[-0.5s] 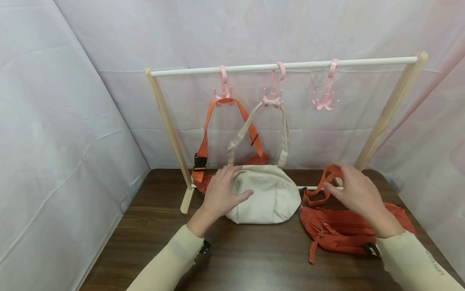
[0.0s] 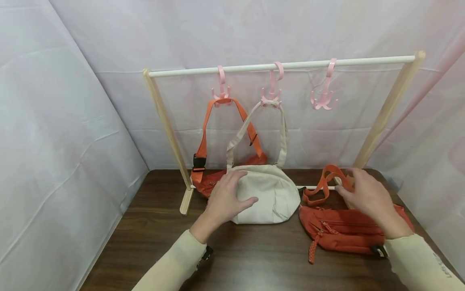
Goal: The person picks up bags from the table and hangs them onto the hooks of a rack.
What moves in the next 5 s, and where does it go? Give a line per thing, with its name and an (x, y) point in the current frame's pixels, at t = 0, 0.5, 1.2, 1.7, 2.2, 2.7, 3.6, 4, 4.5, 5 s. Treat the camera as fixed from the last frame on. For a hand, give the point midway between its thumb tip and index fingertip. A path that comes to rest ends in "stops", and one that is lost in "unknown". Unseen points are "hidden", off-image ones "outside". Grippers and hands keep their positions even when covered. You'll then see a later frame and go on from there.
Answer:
rust-orange waist bag with orange strap: (353, 228) (353, 228) (353, 228) (352, 228) (353, 228) (353, 229) (355, 228) (357, 228) (360, 230) (363, 232)
left hand: (251, 186) (260, 198) (268, 208) (270, 211) (275, 211) (282, 208) (299, 200) (304, 200) (328, 190) (339, 182)
right hand: (341, 180) (349, 189) (352, 196) (351, 195) (355, 196) (357, 192) (366, 177) (371, 170) (375, 165) (379, 164)

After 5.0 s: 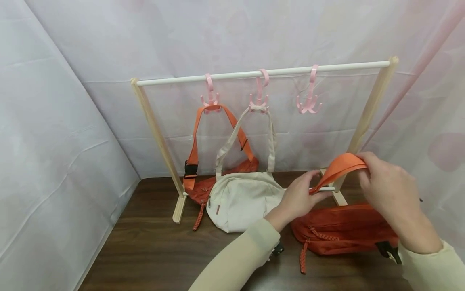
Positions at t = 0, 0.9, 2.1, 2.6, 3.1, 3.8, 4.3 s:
rust-orange waist bag with orange strap: (348, 229) (353, 233) (361, 223) (342, 217) (323, 207) (316, 201) (310, 191)
left hand: (327, 182) (328, 178) (328, 168) (310, 155) (298, 151) (284, 138) (280, 117)
right hand: (363, 163) (380, 151) (406, 128) (396, 122) (367, 135) (348, 140) (347, 121)

